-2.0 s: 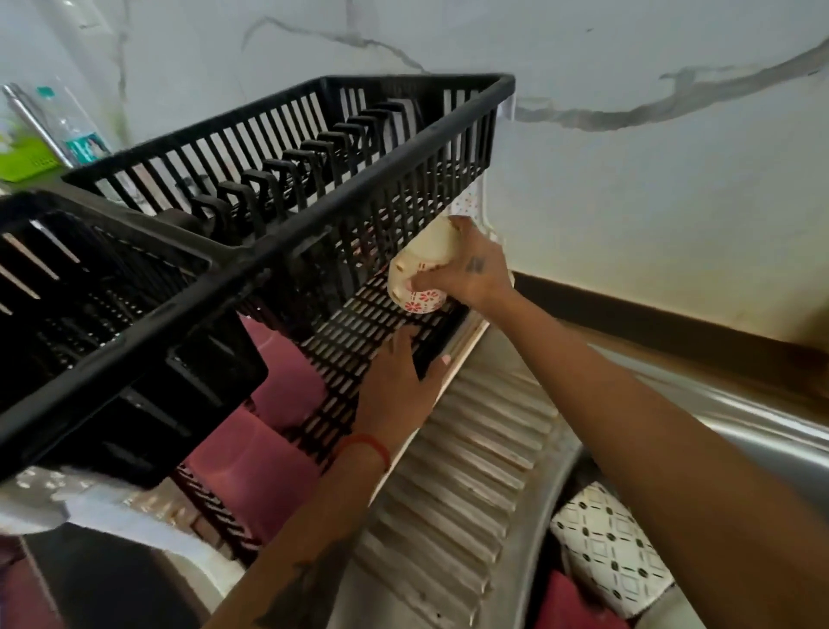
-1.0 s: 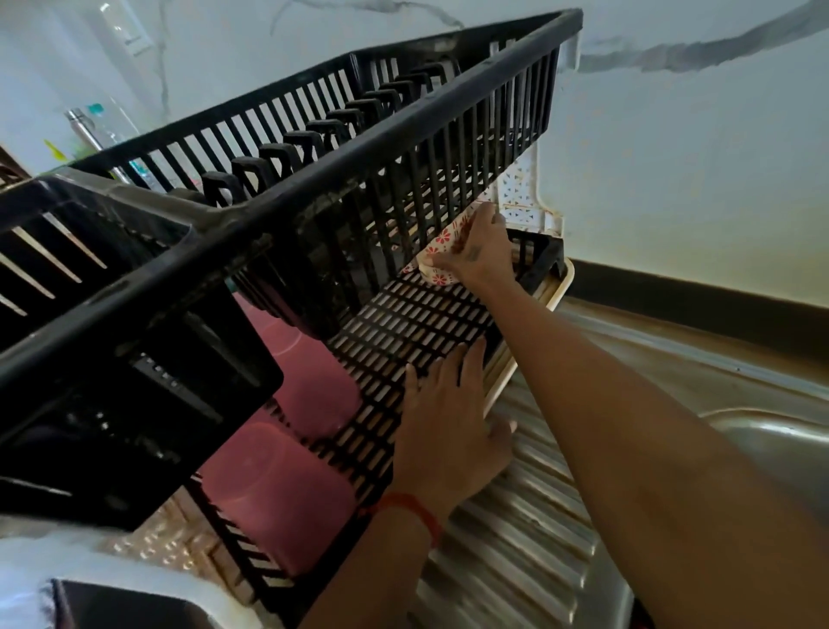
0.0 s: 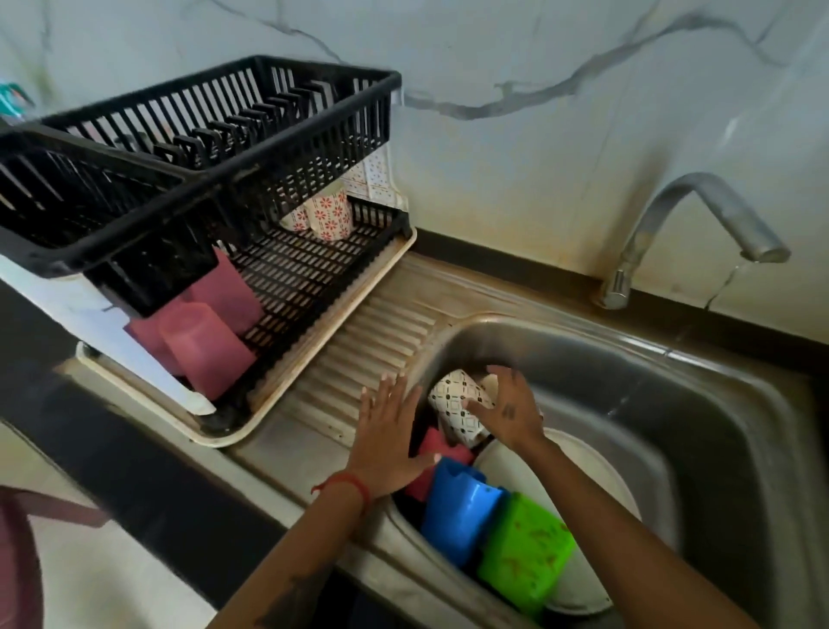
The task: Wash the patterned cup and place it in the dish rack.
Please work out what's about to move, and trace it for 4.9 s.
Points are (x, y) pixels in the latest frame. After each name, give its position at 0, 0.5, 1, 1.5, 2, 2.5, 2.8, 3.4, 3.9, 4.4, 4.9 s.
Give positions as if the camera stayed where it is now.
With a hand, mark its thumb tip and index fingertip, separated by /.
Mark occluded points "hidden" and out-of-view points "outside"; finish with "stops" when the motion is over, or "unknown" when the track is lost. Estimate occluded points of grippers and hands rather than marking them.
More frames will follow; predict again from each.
cream mug with red flowers: (490, 385) (490, 385) (505, 389) (532, 387) (572, 382) (630, 352) (649, 338) (642, 324) (649, 320) (654, 313) (646, 315)
left hand: (436, 443)/(418, 374) (429, 476)/(432, 400) (432, 478)/(434, 402) (440, 462)/(437, 404) (550, 332)/(566, 376) (613, 335)/(645, 361) (638, 306)/(666, 343) (655, 299)/(662, 319) (664, 294)/(659, 316) (645, 283)/(654, 299) (634, 274)/(649, 303)
right hand: (465, 402)/(487, 370) (462, 419)/(490, 388) (483, 401)/(499, 393) (548, 369)/(546, 353) (618, 342)/(610, 321) (625, 363)/(612, 344) (642, 370)/(620, 348) (638, 365)/(631, 336) (628, 362)/(619, 331) (627, 340)/(615, 322) (636, 356)/(626, 312)

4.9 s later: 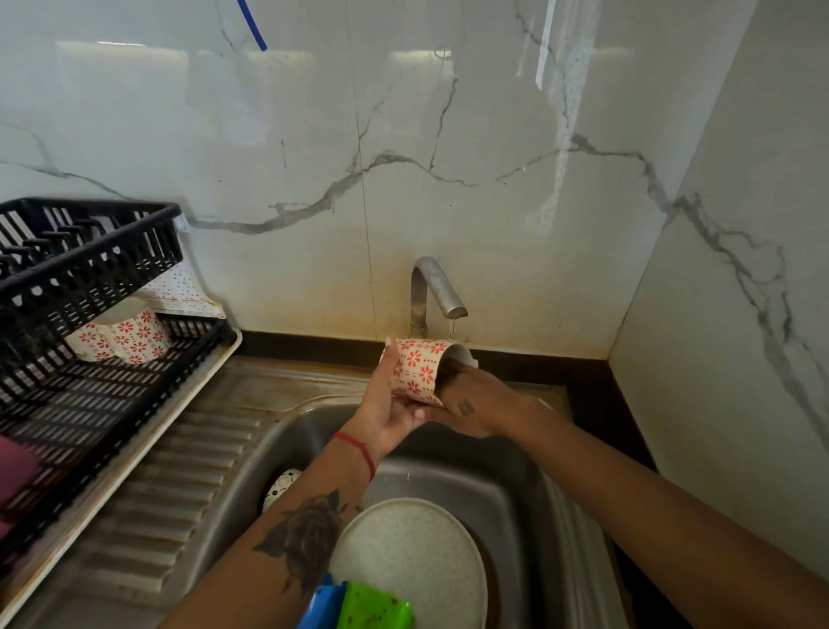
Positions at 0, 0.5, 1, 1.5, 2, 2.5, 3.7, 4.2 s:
cream mug with red flowers: (426, 370) (427, 358) (428, 353) (433, 374) (418, 365) (426, 358) (430, 373) (418, 406)
left hand: (393, 342)/(423, 360) (409, 344)/(437, 359) (398, 348)/(429, 370) (404, 340)/(433, 362) (402, 343)/(425, 352) (381, 345)/(428, 366) (408, 345)/(434, 357) (411, 375)/(444, 403)
right hand: (414, 409)/(408, 372) (400, 382)/(410, 388) (403, 371)/(406, 363) (431, 432)/(404, 394) (435, 410)/(406, 371) (413, 385)/(410, 360) (402, 411)/(393, 384) (429, 441)/(438, 351)

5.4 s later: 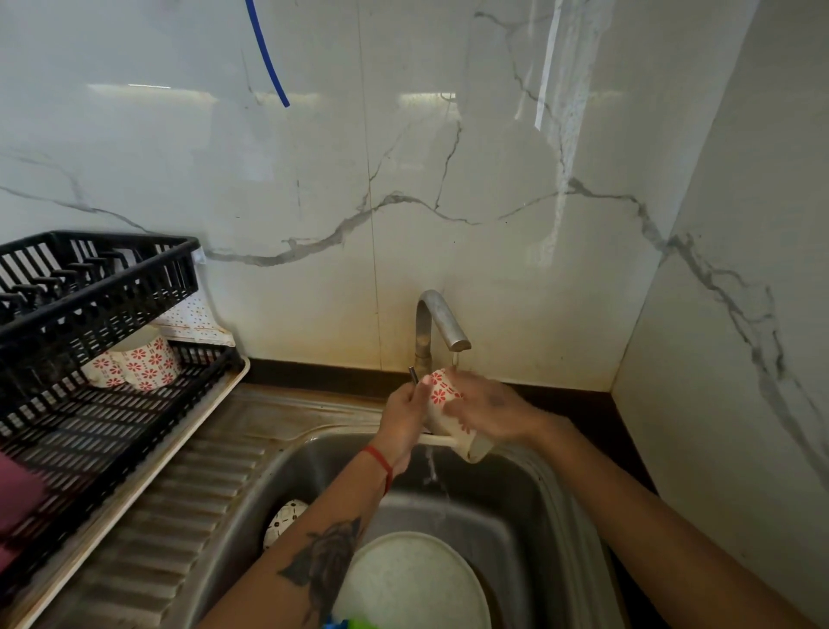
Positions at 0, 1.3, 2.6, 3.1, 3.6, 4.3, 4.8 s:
cream mug with red flowers: (453, 412) (449, 412) (454, 417) (441, 393) (435, 393) (437, 410) (428, 397)
left hand: (428, 377)/(444, 392) (445, 404)/(444, 393) (449, 419)/(451, 397) (428, 378)/(454, 391) (430, 386)/(460, 397) (412, 389)/(452, 422) (402, 382)/(447, 406)
right hand: (436, 398)/(438, 372) (435, 426)/(442, 358) (437, 421)/(429, 360) (425, 389)/(461, 348) (410, 454)/(414, 391) (454, 442)/(450, 389) (434, 458)/(422, 410)

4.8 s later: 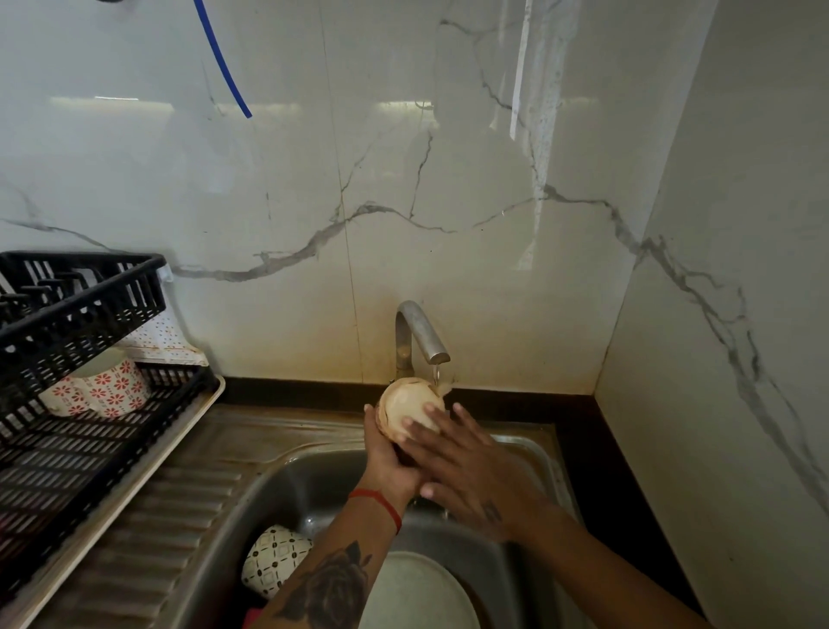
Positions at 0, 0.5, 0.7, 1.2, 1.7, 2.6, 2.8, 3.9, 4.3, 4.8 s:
cream mug with red flowers: (409, 411) (430, 408) (440, 414) (432, 419) (436, 427) (424, 467) (430, 505) (238, 496) (118, 444) (74, 408)
left hand: (383, 397)/(430, 420) (402, 379)/(446, 406) (439, 393)/(436, 405) (422, 400)/(421, 378) (411, 410)/(443, 419) (439, 434)/(432, 442) (450, 458)/(448, 472) (259, 521)/(219, 458) (161, 458)/(107, 422) (107, 411)/(69, 394)
right hand: (416, 477)/(403, 427) (426, 465)/(416, 438) (433, 432)/(473, 396) (412, 460)/(445, 396) (445, 467)/(433, 397) (429, 442)/(440, 448) (441, 440)/(446, 439) (282, 457)/(281, 452) (143, 430)/(160, 409) (114, 414)/(134, 382)

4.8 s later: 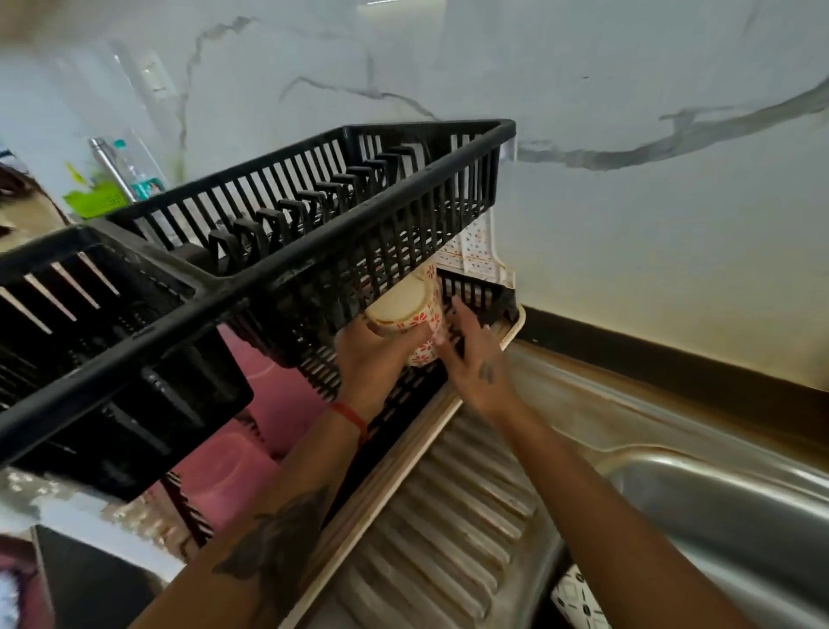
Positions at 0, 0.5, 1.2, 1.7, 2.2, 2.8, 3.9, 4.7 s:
cream mug with red flowers: (404, 315) (371, 324) (357, 312) (346, 325) (346, 325) (346, 325) (346, 325) hidden
white mug with black lattice pattern: (580, 600) (580, 600) (580, 600) (580, 600) (580, 600) (652, 624) outside outside
left hand: (429, 325)/(395, 295) (381, 314)/(375, 309) (358, 295)/(341, 299) (427, 334)/(389, 298) outside/(562, 555) outside/(568, 592) outside outside
right hand: (433, 330)/(449, 294) (407, 359)/(397, 335) (371, 396)/(376, 382) (442, 414)/(443, 370) (670, 623)/(717, 556) (674, 600)/(662, 601) outside outside

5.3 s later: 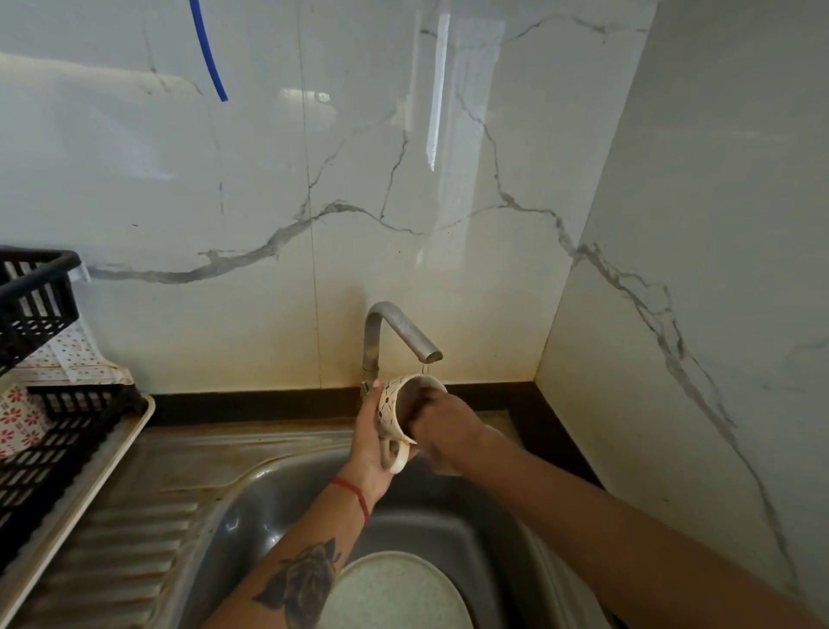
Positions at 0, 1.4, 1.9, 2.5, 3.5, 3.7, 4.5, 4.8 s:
white mug with black lattice pattern: (411, 410) (406, 407) (392, 410) (402, 417) (407, 426) (409, 412) (409, 438) (413, 430)
left hand: (385, 384)/(411, 393) (371, 394)/(399, 393) (356, 385)/(383, 400) (373, 397)/(405, 414) (372, 394)/(402, 422) (372, 399)/(410, 416) (399, 421)/(393, 405) (407, 420)/(406, 408)
right hand: (422, 442)/(412, 420) (389, 438)/(383, 424) (402, 442)/(385, 412) (398, 463)/(386, 428) (432, 467)/(413, 441) (400, 447)/(396, 416) (421, 476)/(397, 450) (434, 472)/(404, 445)

